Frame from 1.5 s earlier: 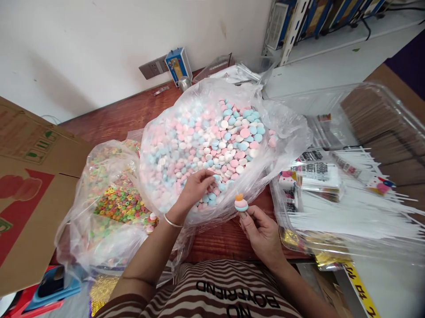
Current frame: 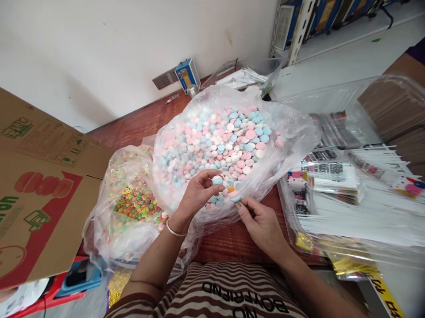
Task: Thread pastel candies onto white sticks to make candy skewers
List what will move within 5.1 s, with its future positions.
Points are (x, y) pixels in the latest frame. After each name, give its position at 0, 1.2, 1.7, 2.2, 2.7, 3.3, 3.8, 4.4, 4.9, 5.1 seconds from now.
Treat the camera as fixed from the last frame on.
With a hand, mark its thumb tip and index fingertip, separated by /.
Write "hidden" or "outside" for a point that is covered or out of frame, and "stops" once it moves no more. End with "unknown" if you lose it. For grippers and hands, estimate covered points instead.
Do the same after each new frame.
candy skewer on a white stick: (234, 196) (224, 211) (222, 206) (210, 206) (200, 208) (193, 210) stops
blue and white macaron candy: (217, 180) (214, 190) (217, 194) (204, 199) (196, 201) (189, 203) stops
left hand: (226, 188)/(220, 174) (218, 197)/(218, 185) (217, 198)/(221, 186) (203, 206)/(207, 191) (143, 210)/(148, 203) (144, 201)/(147, 200) (145, 199)/(147, 197) (136, 198)/(137, 197) (141, 196)/(143, 195) (144, 197)/(146, 196)
right hand: (238, 205)/(239, 216) (226, 217)/(233, 233) (221, 214)/(231, 230) (215, 219)/(221, 229) (204, 226)/(205, 227) (197, 225)/(200, 228) stops

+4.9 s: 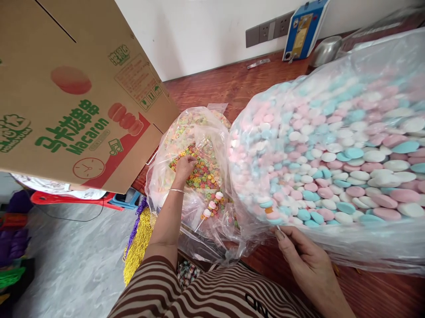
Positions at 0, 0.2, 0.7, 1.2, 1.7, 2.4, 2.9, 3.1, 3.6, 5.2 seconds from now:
candy skewer on a white stick: (270, 213) (270, 213) (270, 213) (262, 212) (265, 211) (276, 222) (287, 220) (293, 219) (321, 228) (383, 230)
blue and white macaron candy: (266, 202) (265, 202) (265, 202) (256, 201) (260, 201) (267, 212) (280, 209) (286, 206) (321, 218) (380, 216)
yellow candy ring: hidden hidden hidden hidden (256, 191) (265, 206) hidden hidden hidden (377, 205)
left hand: (195, 163)/(197, 162) (196, 165)/(198, 165) (197, 169)/(199, 170) (206, 167)/(206, 163) (255, 194)/(250, 187) (271, 199)/(268, 196) (283, 198)/(284, 197) (292, 193)/(298, 200) (331, 202)/(331, 217) (316, 182)/(326, 180)
right hand: (277, 234)/(271, 235) (277, 234)/(271, 235) (277, 235)/(270, 236) (272, 232)/(264, 238) (279, 232)/(274, 247) (295, 247)/(289, 260) (302, 245)/(291, 254) (304, 245)/(295, 254) (322, 246)/(305, 243) (396, 255)/(362, 256)

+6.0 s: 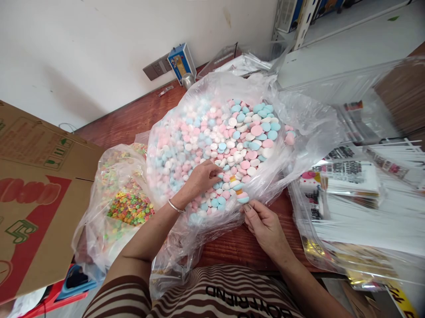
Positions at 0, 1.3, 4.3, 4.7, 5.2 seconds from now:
candy skewer on a white stick: (240, 193) (226, 209) hidden (147, 257) (147, 257)
white skewer stick: hidden hidden hidden (266, 238) (235, 232)
blue and white macaron candy: (236, 185) (222, 202) hidden (148, 252) (148, 252)
yellow candy ring: (233, 179) (214, 201) hidden hidden hidden
left hand: (219, 178)/(222, 175) (214, 200)/(212, 193) (163, 219)/(161, 211) (244, 245)/(250, 219) (218, 222)/(222, 201)
right hand: (245, 206)/(244, 218) (226, 229)/(227, 240) outside/(415, 212) (326, 282)/(308, 261) (243, 252)/(241, 249)

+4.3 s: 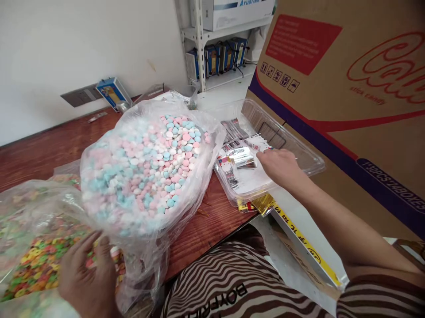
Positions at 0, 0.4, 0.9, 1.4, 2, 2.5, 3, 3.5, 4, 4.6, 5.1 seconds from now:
white skewer stick: hidden (205, 202) (191, 218) (173, 189) (175, 198) (193, 187) (193, 186) (192, 186) (191, 188) (175, 196) (174, 200)
left hand: (116, 232)/(111, 226) (190, 209)/(192, 194) (171, 207)/(173, 194) (177, 205)/(184, 205) (169, 191)/(171, 183) (157, 184)/(160, 177) (166, 180)/(168, 180) (164, 188)/(167, 188) (167, 194)/(171, 190) (166, 190)/(163, 181) (167, 191)/(165, 184)
right hand: (267, 159)/(263, 164) (234, 207)/(227, 202) (199, 228)/(198, 230) (171, 191)/(171, 197) (180, 199)/(179, 206) (191, 189)/(191, 192) (193, 190)/(192, 192) (193, 190)/(191, 193) (192, 192)/(191, 195) (187, 207)/(175, 198) (186, 209)/(176, 201)

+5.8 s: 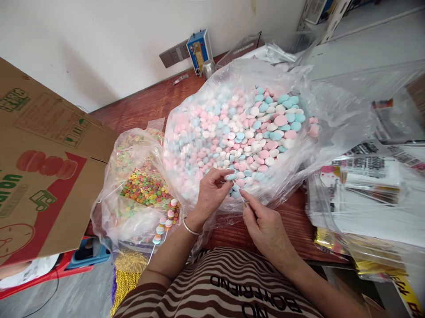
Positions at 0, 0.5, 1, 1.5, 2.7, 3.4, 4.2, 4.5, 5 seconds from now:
white skewer stick: (239, 192) (218, 213) (193, 211) (189, 211) (197, 215) (225, 210) (256, 186) (254, 187) (250, 192)
blue and pink macaron candy: (230, 177) (212, 204) (192, 209) (187, 209) (194, 211) (224, 208) (255, 185) (254, 186) (249, 191)
green candy ring: hidden hidden hidden hidden (186, 206) (221, 201) (252, 179) (250, 180) (246, 184)
left hand: (234, 181)/(234, 173) (213, 208)/(218, 201) (145, 194)/(151, 189) (148, 190)/(153, 188) (183, 203)/(182, 198) (221, 200)/(219, 199) (229, 163)/(233, 159) (246, 172)/(240, 161) (243, 175)/(237, 165)
right hand: (245, 205)/(236, 190) (221, 218)/(216, 211) (201, 220)/(198, 219) (197, 219)/(194, 219) (206, 224)/(200, 223) (231, 216)/(225, 217) (258, 193)/(254, 199) (258, 194)/(253, 199) (256, 198)/(252, 205)

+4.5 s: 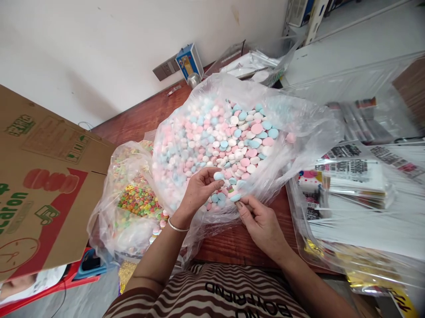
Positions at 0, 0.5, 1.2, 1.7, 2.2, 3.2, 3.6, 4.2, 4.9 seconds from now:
white skewer stick: (235, 197) (231, 202) (230, 199) (218, 202) (189, 222) (189, 219) (175, 226) (186, 221) (203, 219)
blue and pink macaron candy: (234, 196) (231, 201) (229, 198) (219, 202) (190, 225) (190, 221) (176, 228) (187, 224) (207, 219)
green candy ring: (231, 190) (227, 194) (226, 192) (206, 206) (187, 220) (187, 217) (172, 223) (184, 218) (202, 214)
blue and white macaron candy: (218, 177) (215, 179) (220, 183) (214, 194) (183, 213) (184, 211) (168, 218) (180, 212) (197, 208)
green candy ring: hidden hidden hidden hidden hidden hidden (159, 212) (172, 209) (190, 207)
left hand: (226, 182)/(222, 170) (223, 185)/(220, 175) (223, 187)/(225, 178) (211, 201)/(218, 189) (138, 205)/(143, 199) (141, 196)/(141, 193) (155, 216)/(156, 209) (172, 222)/(171, 214) (186, 211)/(187, 202)
right hand: (238, 204)/(235, 209) (236, 208)/(234, 215) (230, 205)/(231, 213) (219, 208)/(222, 214) (193, 233)/(197, 241) (193, 231)/(197, 239) (181, 236)/(182, 242) (191, 231)/(192, 239) (211, 226)/(209, 234)

